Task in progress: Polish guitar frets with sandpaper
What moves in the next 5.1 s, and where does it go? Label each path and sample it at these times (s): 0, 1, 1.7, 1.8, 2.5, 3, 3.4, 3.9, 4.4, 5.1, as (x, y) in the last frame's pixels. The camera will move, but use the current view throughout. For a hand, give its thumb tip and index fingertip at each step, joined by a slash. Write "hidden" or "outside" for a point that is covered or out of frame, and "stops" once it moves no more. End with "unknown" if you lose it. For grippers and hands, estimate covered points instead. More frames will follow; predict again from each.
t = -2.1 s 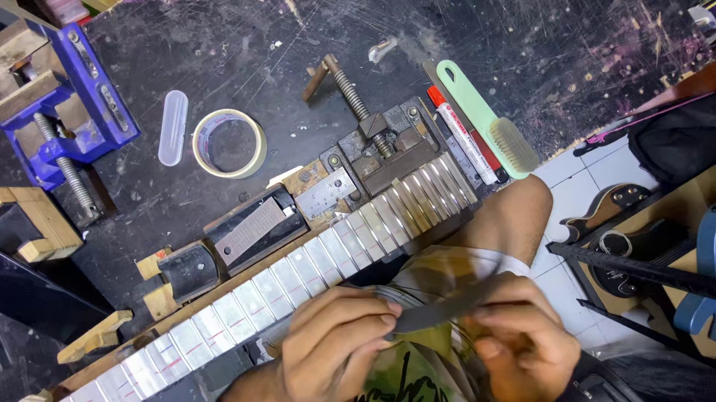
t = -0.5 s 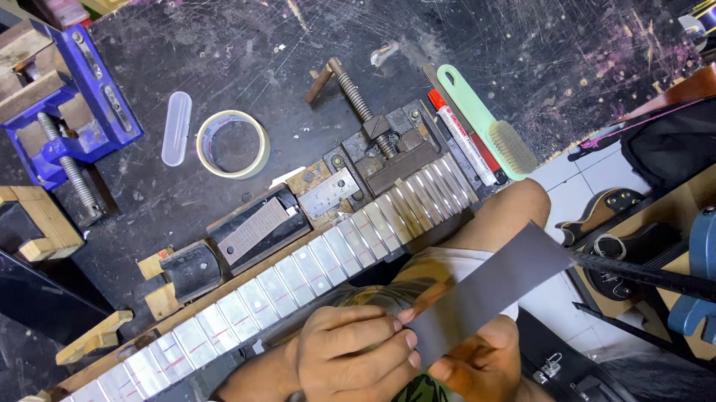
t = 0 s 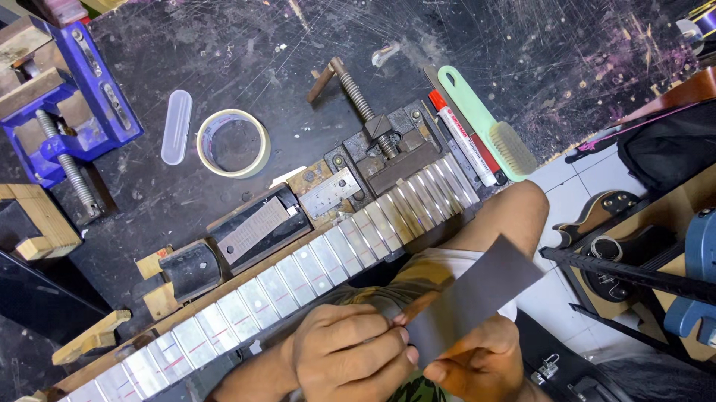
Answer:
sandpaper strip with yellow backing: (474, 297) (472, 299) (484, 310) (486, 309) (515, 339) (447, 386) (455, 375) (442, 374) (425, 384) (418, 369)
left hand: (405, 359)/(410, 358) (417, 346)/(425, 341) (408, 353)/(420, 335) (418, 360)/(417, 341) (411, 367)/(423, 354) (437, 371)/(433, 368) (411, 356)/(421, 347) (398, 346)/(407, 341) (394, 341)/(388, 347) (397, 328)/(395, 337)
right hand: (429, 367)/(433, 358) (433, 350)/(429, 303) (442, 351)/(430, 356) (445, 358)/(426, 356) (440, 357)/(432, 360) (442, 376)/(434, 356) (439, 344)/(434, 328) (434, 326)/(420, 328) (402, 349)/(390, 337) (394, 322)/(391, 327)

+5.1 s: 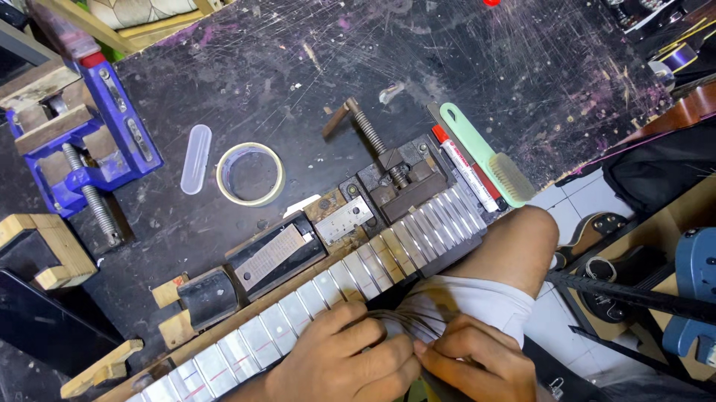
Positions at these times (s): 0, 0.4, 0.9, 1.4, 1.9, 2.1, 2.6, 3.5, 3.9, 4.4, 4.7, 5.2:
sandpaper strip with yellow backing: (441, 390) (445, 395) (453, 394) (520, 354) (519, 353) (519, 346) (509, 334) (419, 234) (472, 337) (490, 357) (412, 230) (465, 327)
left hand: (418, 350)/(417, 359) (419, 339)/(408, 355) (419, 357)/(407, 366) (397, 296)/(361, 246) (393, 297)/(362, 249) (392, 297)/(361, 250) (394, 295)/(363, 251) (395, 296)/(362, 247) (394, 297)/(362, 250) (395, 295)/(363, 251) (396, 300)/(361, 257) (392, 292)/(363, 249)
right hand: (414, 344)/(412, 349) (416, 343)/(416, 355) (422, 359)/(416, 354) (423, 297)/(437, 280) (430, 287)/(442, 276) (425, 290)/(442, 280) (422, 288)/(432, 282) (386, 251)/(421, 273) (409, 324)/(423, 271) (429, 295)/(416, 285) (404, 267)/(426, 275) (399, 303)/(419, 258)

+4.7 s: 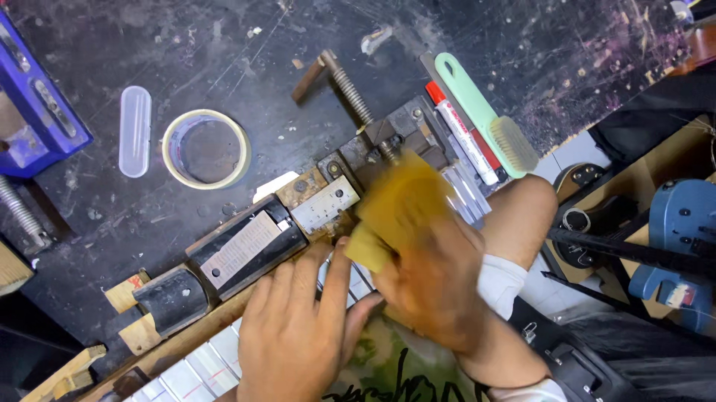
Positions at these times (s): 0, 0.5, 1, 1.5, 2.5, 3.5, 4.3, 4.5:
sandpaper strip with yellow backing: (401, 210) (460, 316) (488, 351) (487, 330) (374, 182) (451, 292) (411, 229) (516, 354)
right hand: (392, 252)/(418, 260) (387, 290)/(409, 240) (411, 279)/(415, 268) (405, 289)/(406, 267) (389, 233)/(397, 235) (395, 291)/(395, 257) (380, 253)/(372, 230) (419, 298)/(427, 270)

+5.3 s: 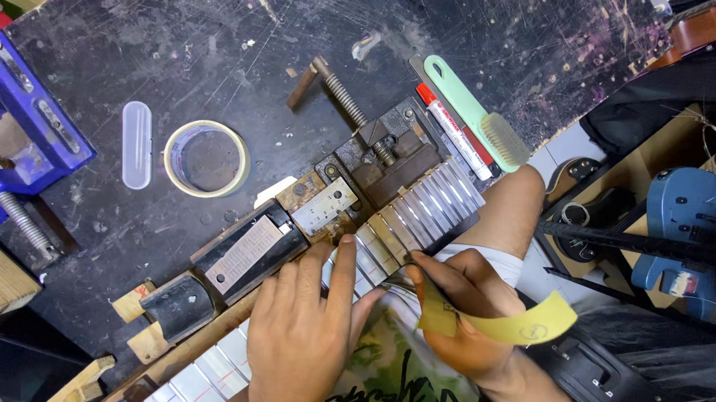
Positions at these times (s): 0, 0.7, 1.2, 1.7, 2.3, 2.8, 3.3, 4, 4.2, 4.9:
sandpaper strip with yellow backing: (494, 326) (479, 332) (463, 280) (450, 272) (469, 307) (450, 264) (427, 259) (483, 347) (415, 257) (394, 245)
right hand: (421, 283)/(415, 264) (411, 300)/(404, 267) (389, 277)/(402, 240) (381, 268)/(392, 227) (394, 291)/(399, 246) (381, 263)/(389, 232) (368, 250)/(377, 235) (411, 270)/(415, 257) (376, 237)/(375, 245) (388, 245)/(381, 210)

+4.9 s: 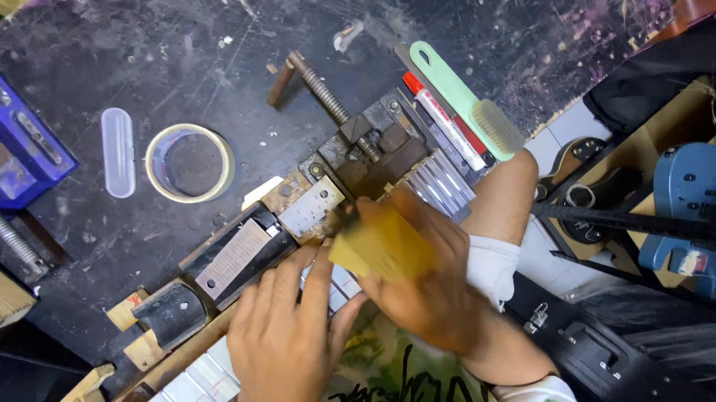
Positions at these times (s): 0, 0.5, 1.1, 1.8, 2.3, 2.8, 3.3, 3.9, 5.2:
sandpaper strip with yellow backing: (380, 243) (342, 193) (384, 220) (491, 341) (432, 294) (463, 329) (479, 334) (464, 351) (407, 227)
right hand: (375, 244)/(364, 208) (379, 232)/(377, 229) (373, 246)/(368, 226) (410, 260)/(415, 250) (390, 286)/(390, 239) (405, 275)/(402, 250) (401, 256)/(406, 253) (406, 262)/(407, 256) (375, 248)/(383, 222)

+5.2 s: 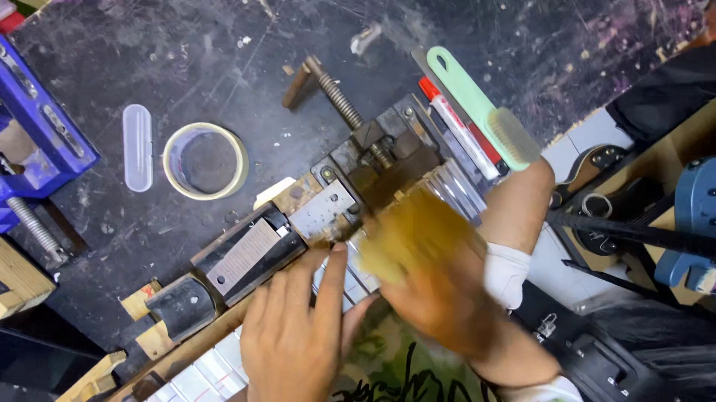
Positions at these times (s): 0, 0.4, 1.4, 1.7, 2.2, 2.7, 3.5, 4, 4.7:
sandpaper strip with yellow backing: (414, 237) (444, 355) (410, 340) (325, 212) (352, 206) (537, 335) (541, 392) outside (506, 329)
left hand: (381, 295)/(338, 249) (378, 299)/(341, 251) (377, 295)/(340, 251) (379, 296)/(335, 260) (380, 300)/(337, 254) (383, 304)/(348, 261) outside outside (366, 309)/(338, 272)
right hand: (380, 256)/(390, 230) (410, 265)/(407, 260) (424, 281)/(411, 268) (397, 238)/(364, 216) (400, 245)/(380, 232) (439, 298)/(448, 287) outside/(427, 400) outside (411, 282)/(417, 283)

